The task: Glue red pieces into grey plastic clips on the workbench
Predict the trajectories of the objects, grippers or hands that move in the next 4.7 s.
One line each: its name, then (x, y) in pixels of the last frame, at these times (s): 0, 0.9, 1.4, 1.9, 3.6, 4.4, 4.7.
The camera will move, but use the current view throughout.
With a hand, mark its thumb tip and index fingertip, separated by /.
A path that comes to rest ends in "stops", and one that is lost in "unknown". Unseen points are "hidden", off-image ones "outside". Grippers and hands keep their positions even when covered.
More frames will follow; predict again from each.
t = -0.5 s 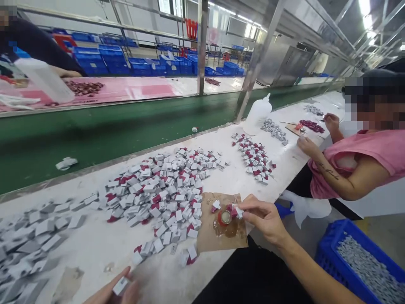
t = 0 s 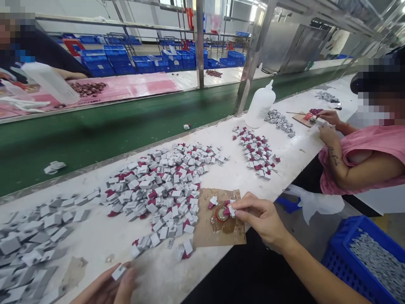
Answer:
grey clip with red piece: (230, 209) (238, 196) (236, 202) (182, 176) hidden hidden hidden
grey plastic clip: hidden (221, 204) (226, 204) (177, 183) hidden hidden hidden
grey clip with red piece: hidden hidden hidden hidden (255, 205) (230, 214) (232, 212)
grey plastic clip: hidden hidden hidden hidden (92, 228) (120, 270) (162, 251)
right hand: (233, 212)/(231, 208) (244, 196)/(234, 190) (240, 200)/(231, 197) (180, 173)/(175, 172) (255, 214)/(253, 201) (234, 215)/(228, 213) (235, 213)/(230, 210)

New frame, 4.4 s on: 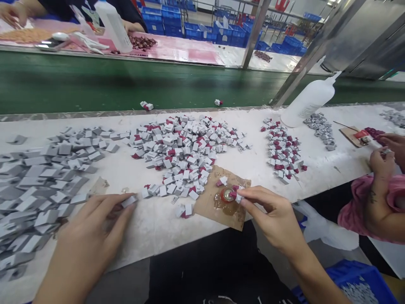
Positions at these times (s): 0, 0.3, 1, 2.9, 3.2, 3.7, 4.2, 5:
grey plastic clip: (129, 201) (166, 201) (229, 193) hidden hidden hidden hidden hidden
grey clip with red piece: hidden hidden hidden (259, 189) (245, 198) (236, 195) (236, 196) (241, 193)
grey plastic clip: hidden hidden hidden hidden hidden (137, 207) (168, 202) (232, 191)
left hand: (131, 205)/(133, 197) (166, 206)/(160, 200) (234, 194)/(238, 193) (87, 164)/(85, 162) (100, 159)/(97, 157) (141, 209)/(143, 206) unknown
right hand: (240, 199)/(235, 194) (242, 197)/(239, 192) (240, 197)/(236, 189) (258, 195)/(260, 184) (245, 202)/(243, 193) (238, 198)/(234, 193) (239, 198)/(235, 192) (243, 196)/(241, 187)

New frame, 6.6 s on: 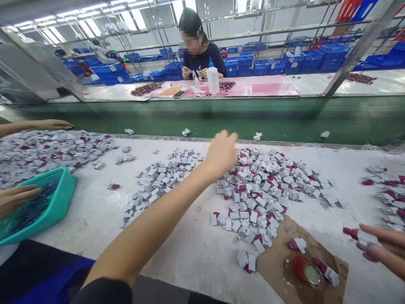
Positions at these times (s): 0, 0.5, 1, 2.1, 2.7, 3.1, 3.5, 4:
grey clip with red piece: hidden hidden (371, 289) (337, 281) (340, 279) (375, 289) (375, 286) (285, 178)
grey plastic clip: hidden hidden (205, 192) (222, 242) (257, 251) (319, 254) (351, 271) hidden
left hand: (233, 147)/(235, 142) (175, 164)/(174, 161) (209, 198)/(203, 195) (223, 250)/(231, 233) (262, 260)/(257, 241) (331, 269)/(324, 254) (369, 286)/(362, 270) (267, 186)/(264, 177)

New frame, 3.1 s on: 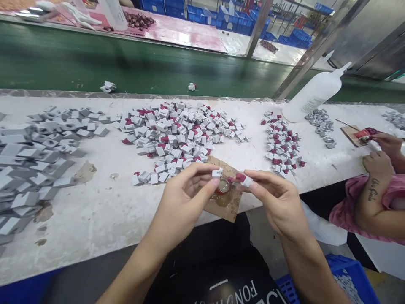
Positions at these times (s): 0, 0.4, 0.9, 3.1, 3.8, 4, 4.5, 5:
grey clip with red piece: (244, 179) (243, 176) (194, 122) hidden hidden hidden hidden hidden
grey plastic clip: (217, 173) (234, 175) hidden hidden hidden hidden hidden hidden
grey clip with red piece: hidden hidden hidden (241, 184) (230, 188) (231, 187) (226, 182) (225, 180)
grey plastic clip: hidden hidden hidden (123, 175) (153, 178) (165, 180) (200, 184) (215, 180)
left hand: (222, 179)/(221, 173) (240, 178)/(240, 172) (169, 128)/(168, 121) (125, 179)/(121, 178) unknown
right hand: (244, 182)/(241, 174) (245, 178)/(243, 171) (192, 116)/(186, 111) (243, 184)/(240, 179) (232, 189)/(228, 183) (234, 189)/(229, 182) (230, 185)/(223, 173) (226, 181)/(220, 172)

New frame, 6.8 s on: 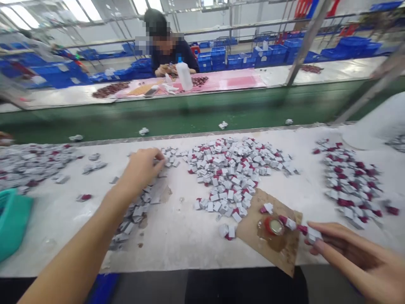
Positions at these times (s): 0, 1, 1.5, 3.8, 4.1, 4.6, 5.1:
grey clip with red piece: (310, 233) (288, 226) (313, 216) hidden hidden hidden hidden
grey plastic clip: hidden (196, 210) (288, 216) hidden hidden hidden hidden
grey clip with red piece: hidden hidden hidden (305, 237) (294, 231) (287, 227) (299, 228)
grey plastic clip: hidden hidden hidden hidden (181, 180) (192, 213) (262, 223)
left hand: (166, 156)/(163, 163) (203, 213)/(200, 206) (304, 223)/(296, 215) (172, 163)/(178, 163) (185, 181)/(182, 183) (192, 214)/(196, 207) (272, 233)/(266, 223)
right hand: (310, 241)/(307, 228) (292, 229)/(286, 219) (318, 220)/(310, 207) (310, 246)/(306, 233) (298, 235)/(292, 225) (292, 232)/(284, 221) (304, 232)/(299, 221)

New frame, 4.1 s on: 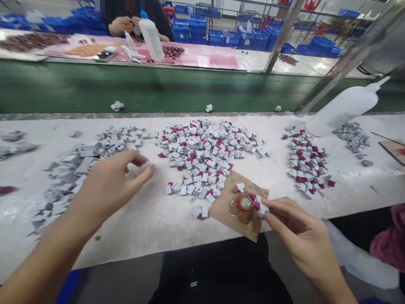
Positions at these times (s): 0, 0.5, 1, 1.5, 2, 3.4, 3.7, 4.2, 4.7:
grey plastic clip: (148, 166) (162, 201) (233, 203) (255, 205) hidden hidden hidden hidden hidden
grey clip with red piece: hidden hidden hidden hidden hidden (271, 208) (261, 205) (260, 203) (265, 198)
grey plastic clip: hidden hidden hidden hidden hidden hidden hidden (168, 187) (250, 195)
left hand: (153, 166)/(149, 169) (162, 202)/(167, 194) (241, 210)/(237, 203) (265, 207)/(268, 207) (219, 159)/(213, 157) (131, 145)/(137, 150) (154, 171)/(150, 175) (175, 188)/(169, 184) (256, 197)/(254, 193)
right hand: (264, 210)/(259, 202) (259, 208)/(253, 200) (268, 207)/(265, 197) (267, 209)/(263, 199) (245, 117)/(234, 111) (272, 216)/(272, 207) (264, 210)/(261, 202) (263, 206)/(259, 196) (267, 199)/(264, 189)

